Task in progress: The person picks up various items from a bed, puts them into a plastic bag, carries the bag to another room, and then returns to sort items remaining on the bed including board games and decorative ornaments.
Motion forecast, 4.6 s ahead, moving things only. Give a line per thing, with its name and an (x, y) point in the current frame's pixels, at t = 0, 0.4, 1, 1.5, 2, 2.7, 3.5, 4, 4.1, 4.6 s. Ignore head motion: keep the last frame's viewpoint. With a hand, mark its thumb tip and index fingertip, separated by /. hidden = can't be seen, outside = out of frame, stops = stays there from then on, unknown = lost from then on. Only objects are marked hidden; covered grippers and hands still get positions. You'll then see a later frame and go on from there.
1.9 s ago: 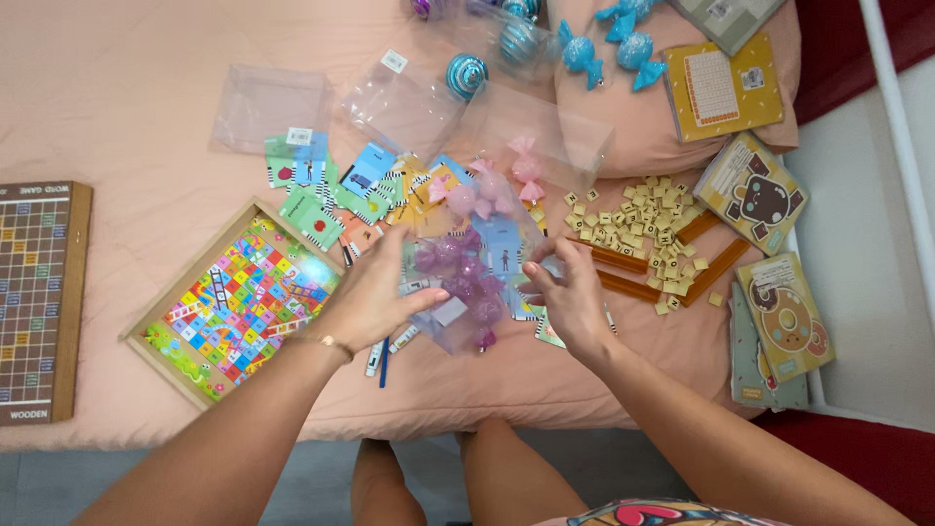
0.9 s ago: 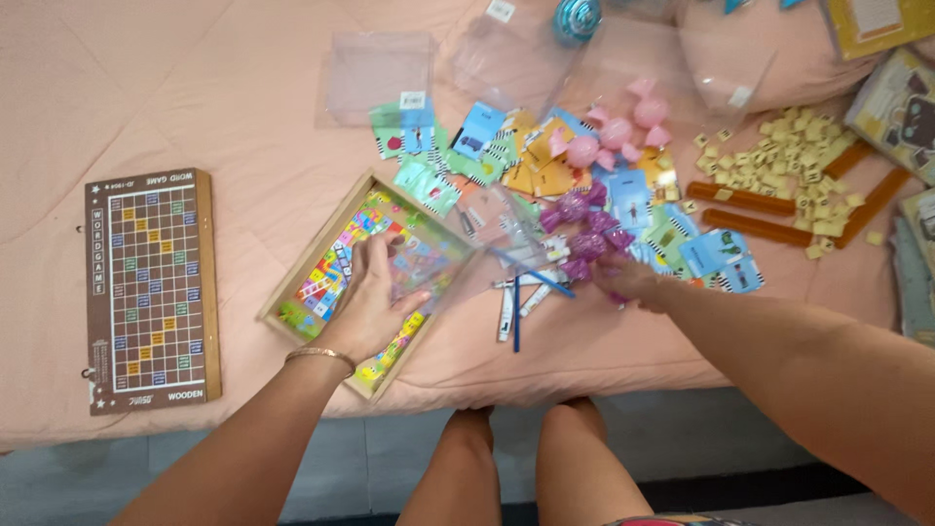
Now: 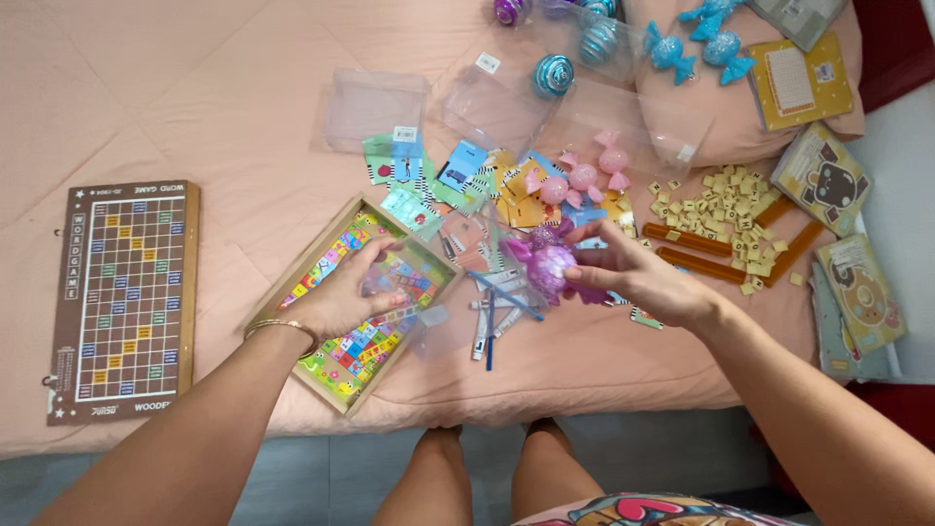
clear plastic box: (446, 285) (461, 292) (438, 275) (437, 267) (487, 297) (485, 303) (415, 266) (427, 225) (432, 218) (473, 176)
purple candy ornament: (551, 269) (515, 279) (454, 301) (449, 295) (476, 331) (477, 337) (427, 291) (435, 264) (447, 256) (484, 242)
purple candy ornament: (565, 269) (565, 269) (565, 269) (601, 257) (580, 269) (463, 298) (405, 263) (409, 228) (419, 216) (427, 188)
purple candy ornament: (546, 237) (546, 237) (546, 237) (546, 237) (546, 237) (546, 237) (558, 214) (556, 196) (581, 185) (768, 95)
left hand: (404, 303)/(399, 247) (417, 315)/(415, 259) (403, 295)/(390, 245) (400, 285)/(381, 236) (427, 298)/(430, 246) (426, 313)/(425, 266) (374, 282)/(354, 237) (364, 258)/(352, 189) (367, 252)/(353, 177) (365, 236)/(352, 133)
right hand: (566, 272)/(558, 244) (529, 271)/(523, 262) (551, 276)/(554, 263) (590, 268)/(582, 251) (620, 288)/(595, 293) (530, 268)/(516, 262) (539, 210)/(552, 198) (593, 214)/(594, 143) (620, 196)/(604, 139) (861, 100)/(800, 31)

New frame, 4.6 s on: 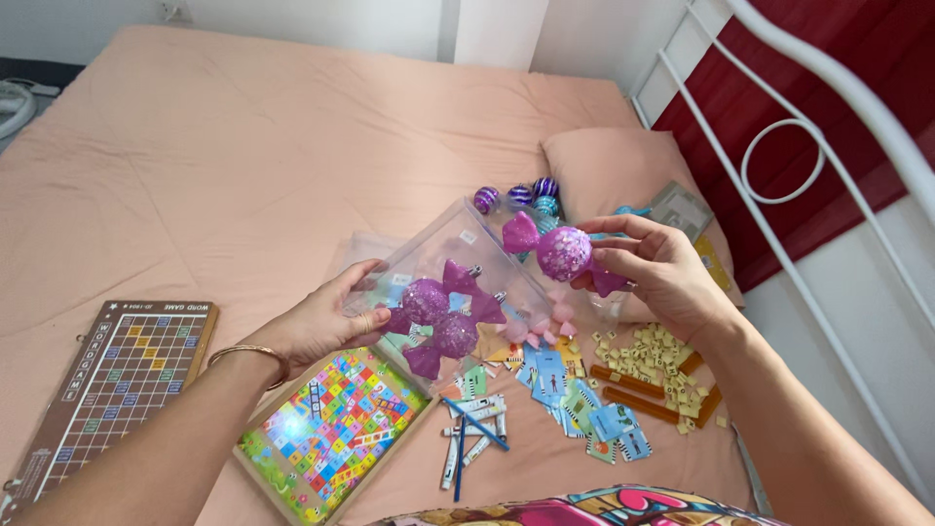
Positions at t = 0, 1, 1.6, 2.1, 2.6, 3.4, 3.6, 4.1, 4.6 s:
clear plastic box: (450, 292) (501, 274) (526, 300) (486, 290) (429, 301) (428, 310) (434, 312) (432, 305) (429, 318)
purple candy ornament: (454, 335) (520, 314) (538, 347) (516, 335) (446, 348) (450, 357) (447, 357) (453, 350) (451, 362)
purple candy ornament: (424, 301) (478, 287) (502, 316) (467, 307) (406, 335) (404, 339) (399, 341) (406, 334) (407, 338)
purple candy ornament: (564, 253) (654, 219) (642, 255) (526, 236) (446, 294) (440, 291) (438, 293) (441, 277) (445, 291)
left hand: (389, 315)/(388, 268) (440, 310)/(428, 255) (461, 335)/(452, 273) (428, 339)/(416, 281) (377, 346)/(369, 289) (376, 341)/(369, 309) (375, 341)/(367, 306) (383, 341)/(369, 304) (373, 342)/(367, 311)
right hand: (595, 255)/(577, 234) (682, 203)/(655, 194) (651, 235)/(625, 229) (547, 240)/(538, 224) (501, 301)/(474, 278) (502, 290)/(495, 282) (500, 277)/(488, 295) (503, 252)/(478, 262) (498, 263)/(497, 287)

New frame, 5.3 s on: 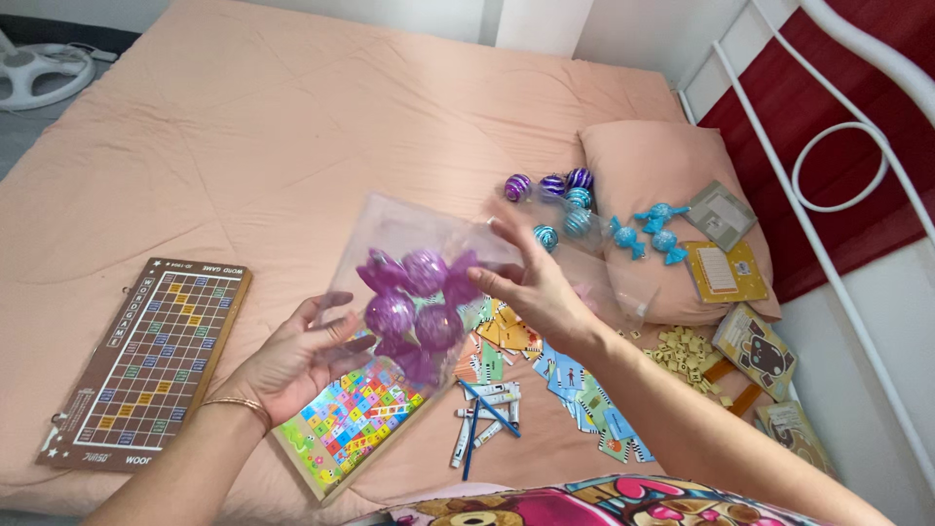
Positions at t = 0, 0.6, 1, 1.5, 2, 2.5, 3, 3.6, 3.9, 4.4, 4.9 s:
clear plastic box: (416, 289) (387, 301) (428, 346) (437, 363) (432, 374) stops
purple candy ornament: (437, 326) (425, 318) (453, 359) (458, 366) (447, 373) stops
purple candy ornament: (390, 313) (382, 328) (418, 365) (432, 374) (420, 380) stops
purple candy ornament: (422, 272) (386, 285) (423, 333) (432, 348) (423, 354) stops
left hand: (349, 319)/(351, 299) (350, 338)/(358, 338) (353, 361)/(337, 360) (370, 347)/(363, 341) (362, 336)/(353, 327) (376, 325)/(368, 311) (427, 335)/(416, 322) (437, 333)/(419, 321) (409, 317)/(393, 307) (373, 302)/(363, 301) (360, 322)/(354, 321)
right hand: (476, 275)/(489, 215) (433, 358)/(435, 341) (468, 386)/(470, 382) (473, 391)/(469, 398) (483, 398)/(483, 395) (528, 358)/(528, 350) (611, 384)/(606, 378) (591, 388)/(586, 383) (525, 339)/(521, 339) (451, 280)/(452, 284) (436, 260)/(438, 260)

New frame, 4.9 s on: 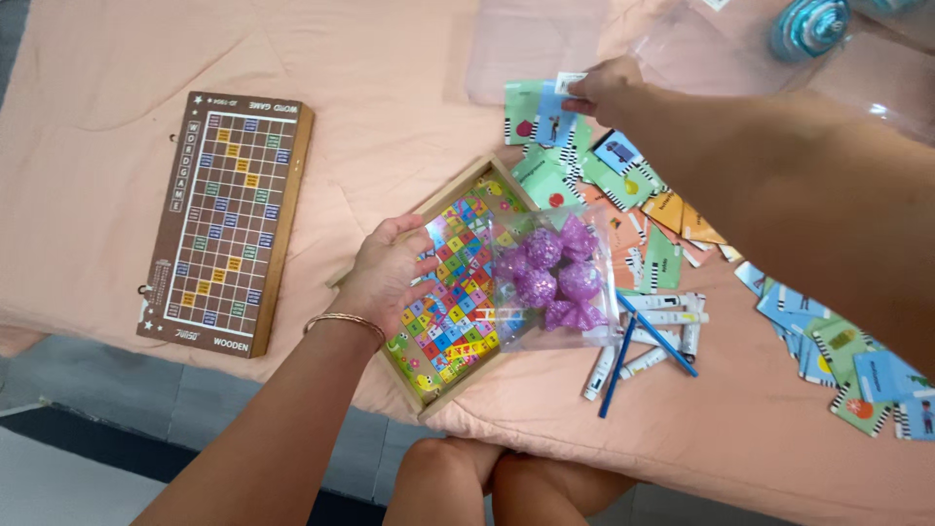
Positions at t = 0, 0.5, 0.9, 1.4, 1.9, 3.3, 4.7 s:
clear plastic box with barcode label: (535, 51) (564, 170) (671, 219) (750, 217) outside (734, 188) hidden
pink candy ornament: (756, 226) (756, 226) (757, 209) (910, 175) outside (601, 201) hidden
pink candy ornament: (808, 211) (808, 211) (808, 211) hidden hidden (830, 236) hidden
left hand: (430, 237)/(423, 223) (496, 193)/(466, 184) (566, 226)/(561, 228) (588, 223)/(600, 233) (737, 249)/(713, 265) (590, 218)/(589, 226) unknown
right hand: (570, 86)/(574, 84) (653, 209)/(635, 206) (764, 266)/(728, 230) (894, 233)/(889, 152) outside (855, 218)/(899, 193) unknown

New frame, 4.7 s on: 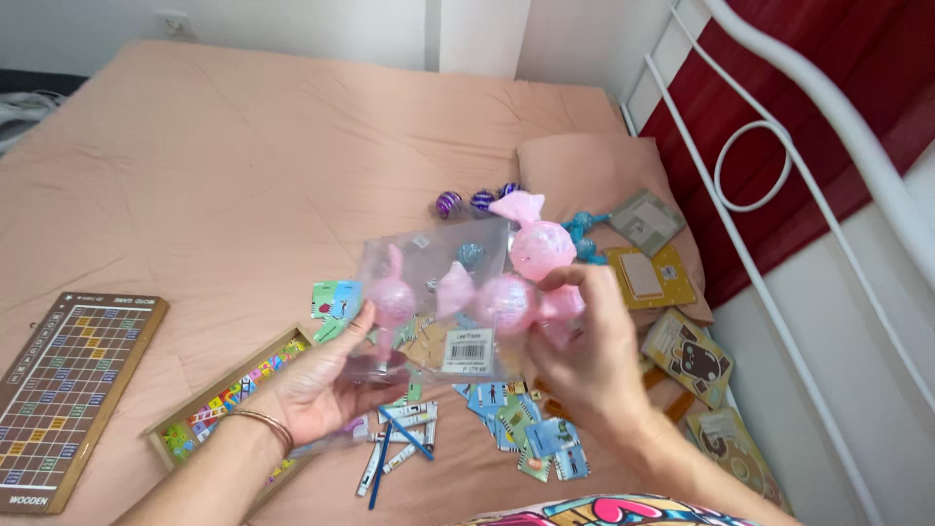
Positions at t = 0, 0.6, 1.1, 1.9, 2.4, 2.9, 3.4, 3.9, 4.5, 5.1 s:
clear plastic box with barcode label: (435, 300) (415, 305) (394, 311) (436, 345) (405, 368) (338, 400) (313, 409) (339, 384) (345, 400) (347, 381)
pink candy ornament: (390, 302) (356, 313) (341, 337) (373, 338) (349, 377) (271, 413) (282, 406) (307, 387) (321, 382) (330, 373)
pink candy ornament: (505, 302) (447, 334) (402, 351) (427, 429) (389, 457) (312, 458) (293, 426) (315, 384) (319, 399) (306, 389)
pink candy ornament: (542, 250) (557, 257) (561, 229) (447, 318) (415, 356) (325, 387) (327, 384) (341, 361) (358, 379) (361, 369)
left hand: (364, 307)/(385, 336) (329, 322)/(365, 346) (307, 348)/(339, 368) (346, 358)/(384, 371) (308, 387)/(343, 404) (247, 438)/(278, 439) (240, 446)/(247, 440) (191, 441)/(207, 437) (198, 420)/(215, 421) (189, 436)/(207, 437)
right hand: (539, 327)/(544, 280) (573, 327)/(560, 294) (555, 316)/(552, 276) (514, 391)/(479, 319) (488, 398)/(485, 377) (406, 383)/(426, 334) (368, 404)/(366, 399) (369, 388)/(381, 366) (369, 421)/(369, 423) (375, 345)/(377, 316)

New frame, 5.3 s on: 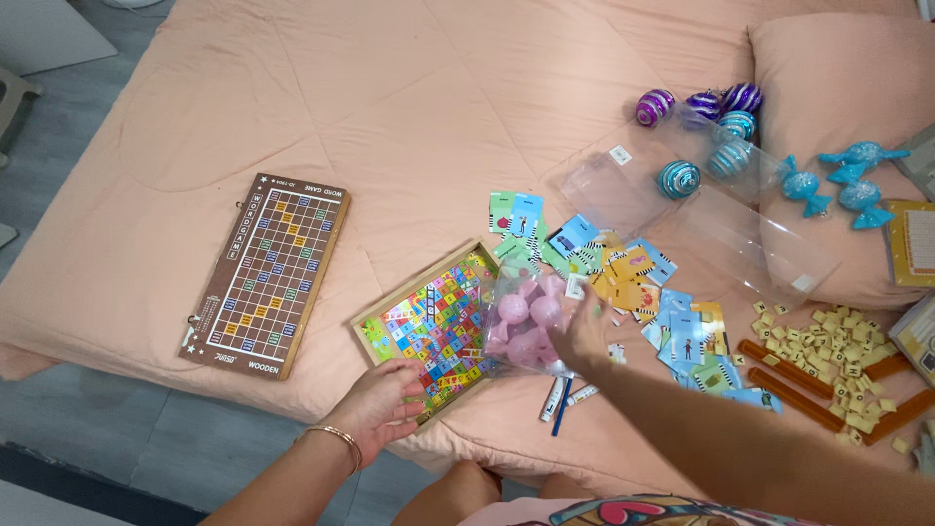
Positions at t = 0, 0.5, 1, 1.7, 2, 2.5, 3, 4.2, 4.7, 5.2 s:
empty clear plastic box: (614, 188) (614, 188) (614, 188) (614, 188) (614, 188) (614, 188) (614, 188) (636, 200) (884, 309) (926, 308)
left hand: (418, 368)/(422, 372) (425, 364)/(429, 364) (461, 371)/(465, 368) (571, 375)/(569, 367) (588, 384)/(582, 377) (562, 322)/(560, 319) (499, 268)/(503, 268) (640, 328)/(682, 142) (917, 441)/outside outside
right hand: (549, 332)/(583, 285) (574, 358)/(583, 320) (590, 370)/(592, 356) (761, 508)/(752, 485) (759, 454)/(748, 438) (658, 287)/(652, 280) (604, 223)/(607, 213) (753, 316)/(718, 268) outside outside

